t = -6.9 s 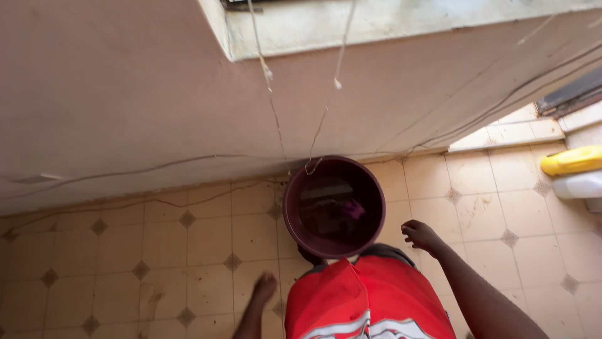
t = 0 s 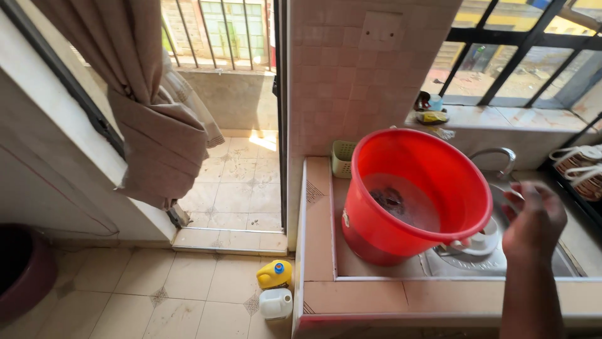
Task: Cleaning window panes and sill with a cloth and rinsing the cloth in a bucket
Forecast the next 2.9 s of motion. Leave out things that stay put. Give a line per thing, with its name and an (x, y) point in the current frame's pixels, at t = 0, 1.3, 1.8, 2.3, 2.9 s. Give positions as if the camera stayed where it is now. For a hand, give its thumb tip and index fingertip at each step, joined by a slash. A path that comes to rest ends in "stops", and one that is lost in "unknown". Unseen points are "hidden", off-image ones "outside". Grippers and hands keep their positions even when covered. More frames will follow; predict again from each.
red bucket with white handle: (414, 196) hidden hidden (101, 315) outside

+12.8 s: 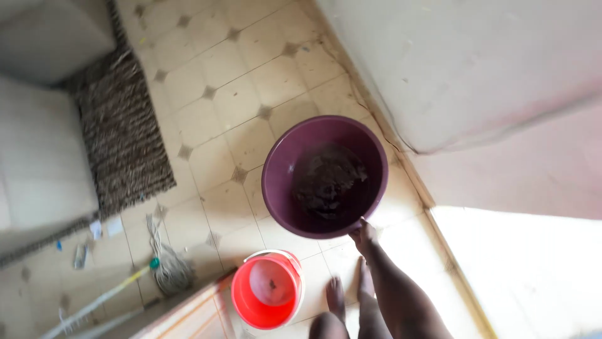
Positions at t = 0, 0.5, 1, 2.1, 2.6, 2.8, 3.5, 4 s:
purple plastic basin: (325, 177) (368, 243) (384, 319) outside outside outside hidden hidden
purple cloth: hidden (369, 265) (379, 337) outside outside outside outside hidden
right hand: (361, 218)/(358, 224) (392, 298)/(393, 303) outside outside unknown

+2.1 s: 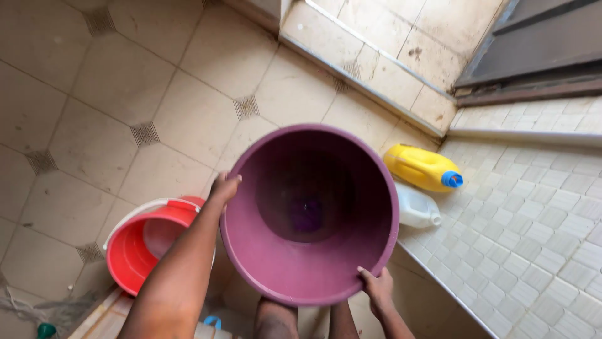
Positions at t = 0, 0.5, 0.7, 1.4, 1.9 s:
purple plastic basin: (309, 215) (329, 260) (352, 313) hidden hidden
purple cloth: (306, 213) (318, 275) (342, 328) outside hidden
left hand: (240, 179)/(237, 176) (226, 235)/(219, 239) (199, 318)/(195, 319) unknown

